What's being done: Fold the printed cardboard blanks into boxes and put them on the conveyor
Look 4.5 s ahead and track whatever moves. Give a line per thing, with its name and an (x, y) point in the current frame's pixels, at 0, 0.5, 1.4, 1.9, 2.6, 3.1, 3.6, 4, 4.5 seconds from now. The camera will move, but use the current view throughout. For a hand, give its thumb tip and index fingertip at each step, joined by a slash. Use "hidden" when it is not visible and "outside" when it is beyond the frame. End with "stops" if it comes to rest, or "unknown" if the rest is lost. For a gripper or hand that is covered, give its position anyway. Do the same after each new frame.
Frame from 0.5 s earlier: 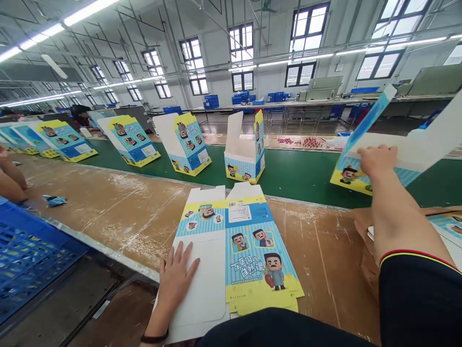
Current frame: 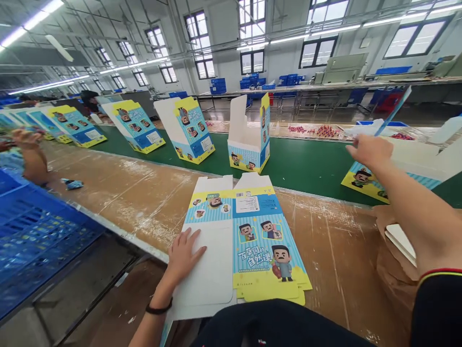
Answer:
blue and yellow printed cardboard box: (401, 169) (327, 197) stops
blue and yellow printed cardboard box: (235, 246) (240, 239) (226, 217) (176, 244) (150, 240) (206, 270) (232, 248) (229, 249) (210, 263)
left hand: (199, 243)/(197, 230) (202, 220)/(197, 213) (159, 188)/(156, 184) (96, 159)/(110, 159) (168, 153)/(168, 164) (167, 200)/(203, 199) (215, 202)/(198, 223) (222, 219)/(223, 226) (175, 289)/(186, 208)

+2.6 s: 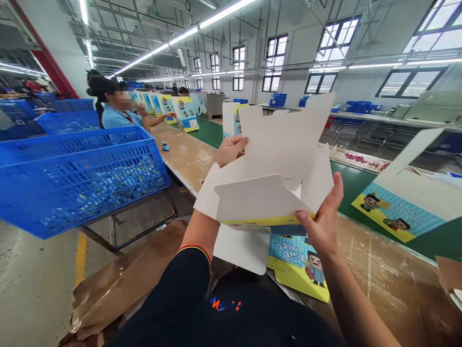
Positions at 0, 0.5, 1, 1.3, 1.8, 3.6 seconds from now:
blue and yellow printed cardboard box: (271, 178) (281, 215) (282, 222) (282, 221) (280, 214) (257, 171)
left hand: (253, 142)/(248, 150) (246, 171)/(262, 182) (268, 190)/(249, 201) (273, 203)/(269, 210) (250, 222)/(258, 181) (210, 204)/(211, 184)
right hand: (293, 209)/(335, 171) (346, 227)/(309, 206) (288, 195)/(289, 207) (297, 216)/(287, 221) (300, 218)/(303, 185) (327, 173)/(329, 161)

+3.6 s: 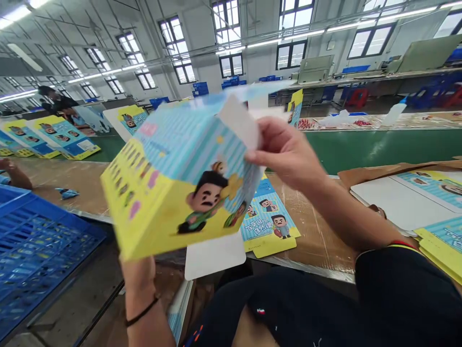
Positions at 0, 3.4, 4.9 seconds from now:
blue and yellow printed cardboard box: (189, 173) (183, 157) (183, 157)
blue and yellow printed cardboard box: (249, 224) (212, 191) (221, 205)
left hand: (162, 231)/(155, 209) (144, 175)/(144, 181) (187, 171)/(206, 196)

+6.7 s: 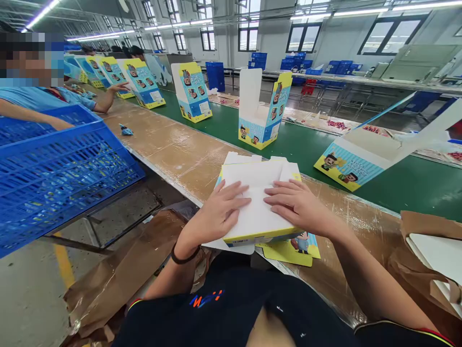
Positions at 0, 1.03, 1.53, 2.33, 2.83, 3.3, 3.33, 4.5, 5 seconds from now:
blue and yellow printed cardboard box: (258, 202) (261, 204) (259, 207) (257, 197) (258, 198) (255, 203) (253, 202) outside outside
left hand: (235, 211)/(254, 198) (226, 203)/(221, 170) (241, 228)/(221, 177) (243, 218)/(211, 169) (240, 199)/(213, 173) (213, 203)/(211, 184) (210, 201)/(208, 184) (219, 204)/(214, 197) (221, 202)/(216, 194)
right hand: (272, 207)/(262, 206) (285, 182)/(286, 164) (276, 203)/(283, 171) (273, 202)/(299, 157) (293, 176)/(283, 177) (272, 178)/(272, 184) (272, 177)/(273, 183) outside/(458, 190) unknown

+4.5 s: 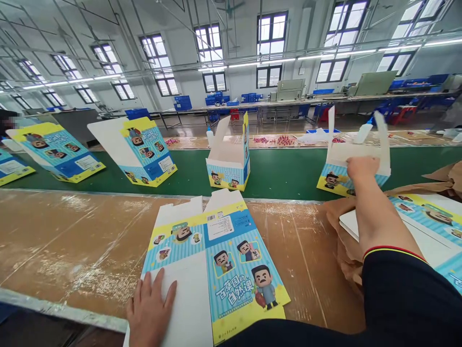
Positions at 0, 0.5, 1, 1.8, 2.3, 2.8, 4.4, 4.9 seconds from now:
blue and yellow printed cardboard box: (354, 164) (320, 172) (276, 182) stops
blue and yellow printed cardboard box: (208, 270) (208, 270) (208, 270) (214, 248) (200, 255) (158, 275) (185, 292) (192, 276)
left hand: (167, 281)/(161, 272) (169, 277)/(161, 267) (170, 264)/(162, 255) (171, 252)/(163, 244) unknown

